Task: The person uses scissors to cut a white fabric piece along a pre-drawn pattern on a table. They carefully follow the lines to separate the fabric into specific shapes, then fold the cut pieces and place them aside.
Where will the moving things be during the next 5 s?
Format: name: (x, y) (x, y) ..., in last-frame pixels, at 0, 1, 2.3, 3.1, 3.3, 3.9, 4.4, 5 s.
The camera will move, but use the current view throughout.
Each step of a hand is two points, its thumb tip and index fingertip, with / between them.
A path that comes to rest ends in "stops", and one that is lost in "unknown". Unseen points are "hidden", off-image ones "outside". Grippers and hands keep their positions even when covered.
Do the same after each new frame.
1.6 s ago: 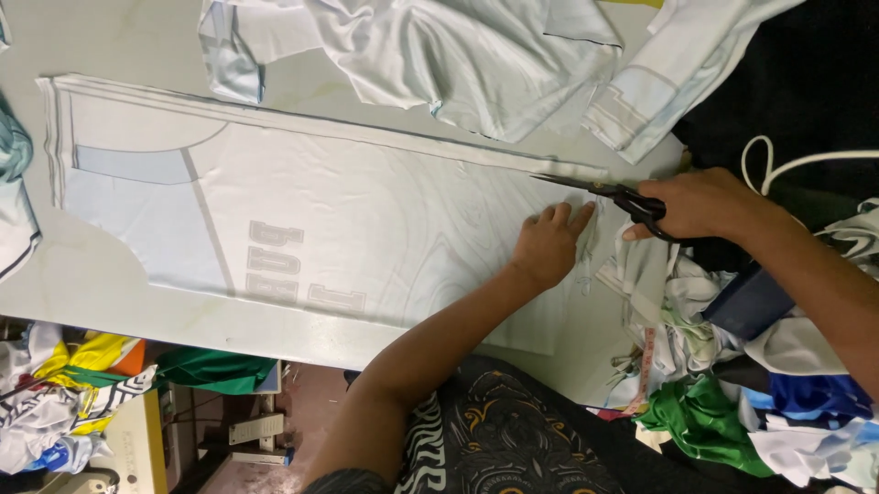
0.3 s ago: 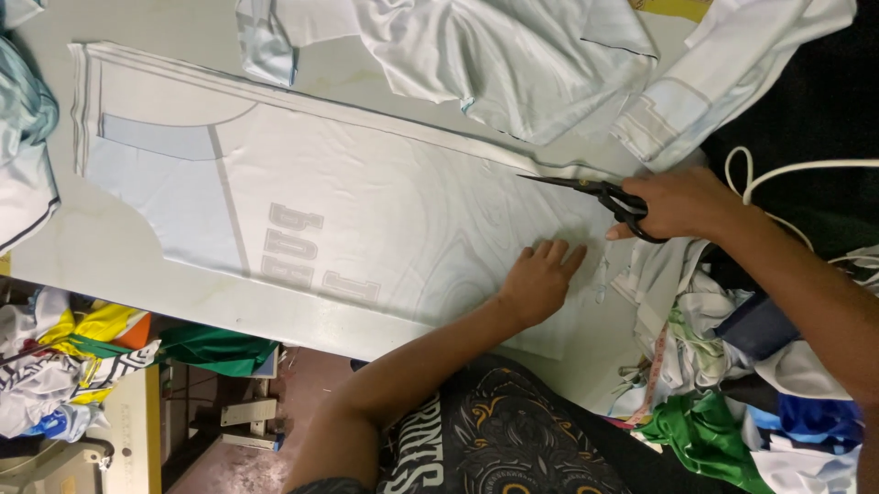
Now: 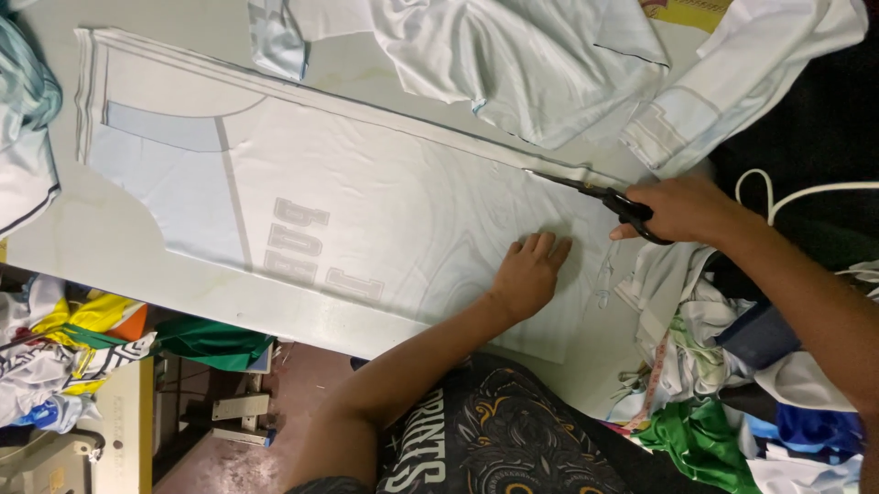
black tailor scissors: (610, 198) (588, 195) (543, 179) (511, 165) (518, 168) (515, 170) (509, 165) (490, 158)
left hand: (549, 268)/(568, 239) (545, 266)/(569, 237) (551, 263)/(569, 242) (552, 265)/(570, 243) (551, 266)/(569, 246) (408, 268)/(404, 234) (299, 274)/(262, 263) (296, 270)/(263, 259)
right hand: (610, 237)/(638, 221) (584, 231)/(614, 210) (558, 202)/(581, 195) (509, 215)/(551, 184) (517, 215)/(559, 181) (520, 215)/(563, 193) (513, 204)/(553, 189) (497, 198)/(534, 179)

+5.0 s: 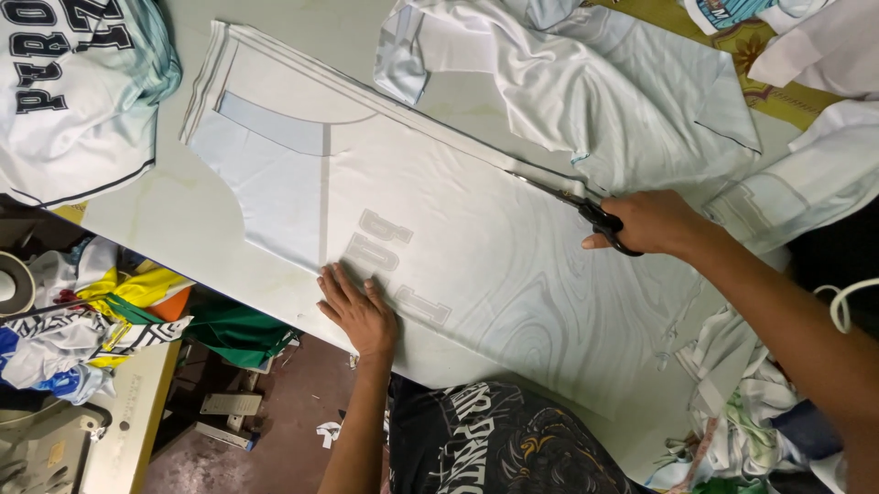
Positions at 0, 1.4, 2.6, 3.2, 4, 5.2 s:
black tailor scissors: (582, 207) (536, 184) (483, 163) (467, 154) (449, 144) (447, 140)
left hand: (367, 281)/(336, 264) (367, 281)/(334, 266) (369, 279)/(336, 263) (368, 278)/(335, 263) (368, 278)/(334, 262) (327, 280)/(288, 262)
right hand: (585, 246)/(621, 234) (534, 219)/(574, 211) (476, 206)/(518, 194) (460, 195)/(503, 182) (440, 181)/(481, 172) (444, 176)/(477, 163)

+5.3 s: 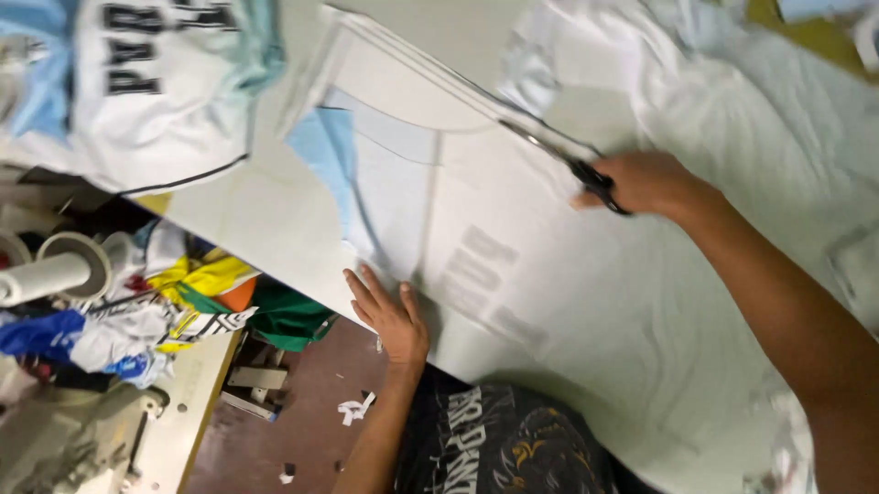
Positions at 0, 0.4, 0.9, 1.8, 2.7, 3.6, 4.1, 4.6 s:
black tailor scissors: (574, 167) (603, 135) (572, 97) (567, 89) (555, 102) (540, 112) (531, 123) (530, 132)
left hand: (408, 286)/(364, 266) (392, 262)/(368, 238) (386, 260)/(362, 238) (385, 257)/(353, 243) stops
right hand: (578, 205)/(605, 199) (615, 170)/(649, 151) (615, 119)/(624, 85) (610, 108)/(626, 70) (595, 122)/(612, 82) (569, 139)/(596, 103) (560, 155)/(589, 113) (557, 163)/(572, 118)

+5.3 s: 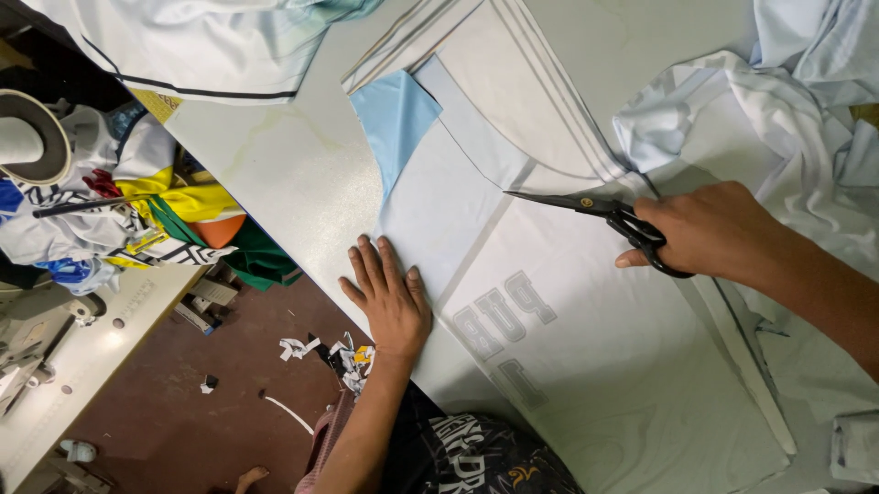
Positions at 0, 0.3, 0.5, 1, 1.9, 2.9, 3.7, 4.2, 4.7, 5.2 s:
black tailor scissors: (611, 213) (590, 216) (584, 220) (571, 226) (537, 223) (513, 199) (497, 185) (489, 181) (478, 171) (467, 152)
left hand: (412, 271)/(381, 239) (414, 271)/(381, 238) (415, 268)/(376, 237) (410, 162)/(407, 120) (392, 145)/(373, 104) stops
right hand: (622, 266)/(663, 232) (596, 278)/(638, 238) (583, 276)/(630, 248) (569, 276)/(614, 259) (517, 275)/(570, 266) (488, 255)/(543, 249) (469, 236)/(523, 234) (462, 229)/(514, 229) (456, 207)/(502, 219) (440, 191)/(490, 210)

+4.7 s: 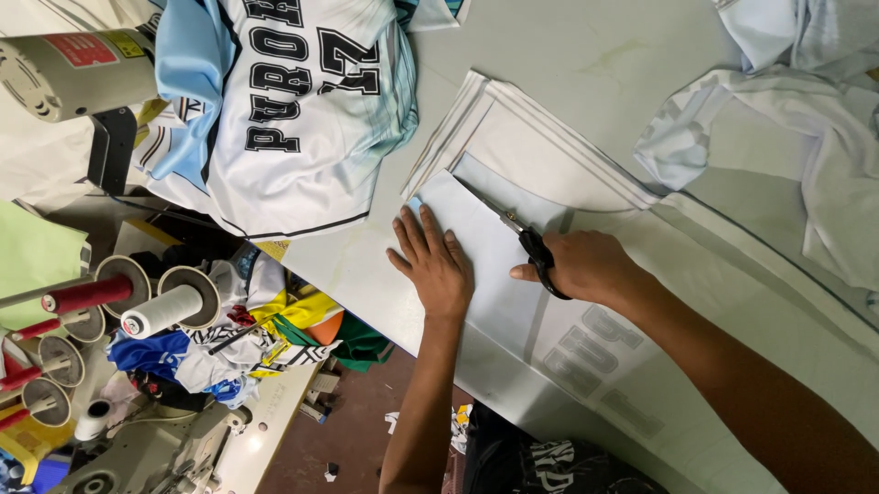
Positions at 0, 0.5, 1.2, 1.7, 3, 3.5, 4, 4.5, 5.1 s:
black tailor scissors: (523, 233) (510, 222) (518, 218) (514, 151) (487, 129) (477, 134) (471, 137) (463, 137) (464, 143)
right hand: (513, 268)/(557, 266) (496, 260)/(543, 261) (510, 248)/(548, 251) (534, 180)/(569, 148) (514, 150)/(541, 118) (504, 156)/(528, 120) (499, 159)/(521, 122) (495, 162)/(515, 116) (493, 169)/(517, 127)

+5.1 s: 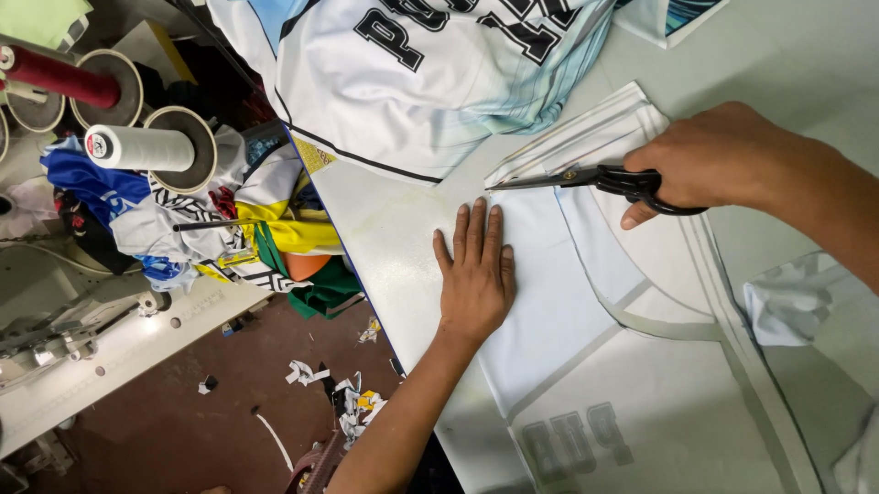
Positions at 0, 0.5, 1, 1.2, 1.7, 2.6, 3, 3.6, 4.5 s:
black tailor scissors: (604, 178) (698, 173) (590, 428) (514, 455) (409, 324) (408, 238) (406, 214) (411, 213) (595, 441)
white and blue fabric offcut: (666, 240) (669, 206) (660, 197) stops
left hand: (507, 251)/(496, 207) (505, 249)/(494, 206) (457, 252)/(454, 215) (439, 252)/(446, 214) (425, 204)/(442, 198) (480, 176)/(483, 169) (483, 169)/(484, 169) (483, 168)/(483, 169) (384, 324)/(369, 313)
right hand: (620, 224)/(673, 197) (683, 249)/(691, 229) (582, 472)/(564, 457) outside/(496, 488) (387, 352)/(377, 357) (368, 232)/(356, 250) (363, 223)/(356, 230) (365, 220)/(356, 227) (542, 463)/(553, 444)

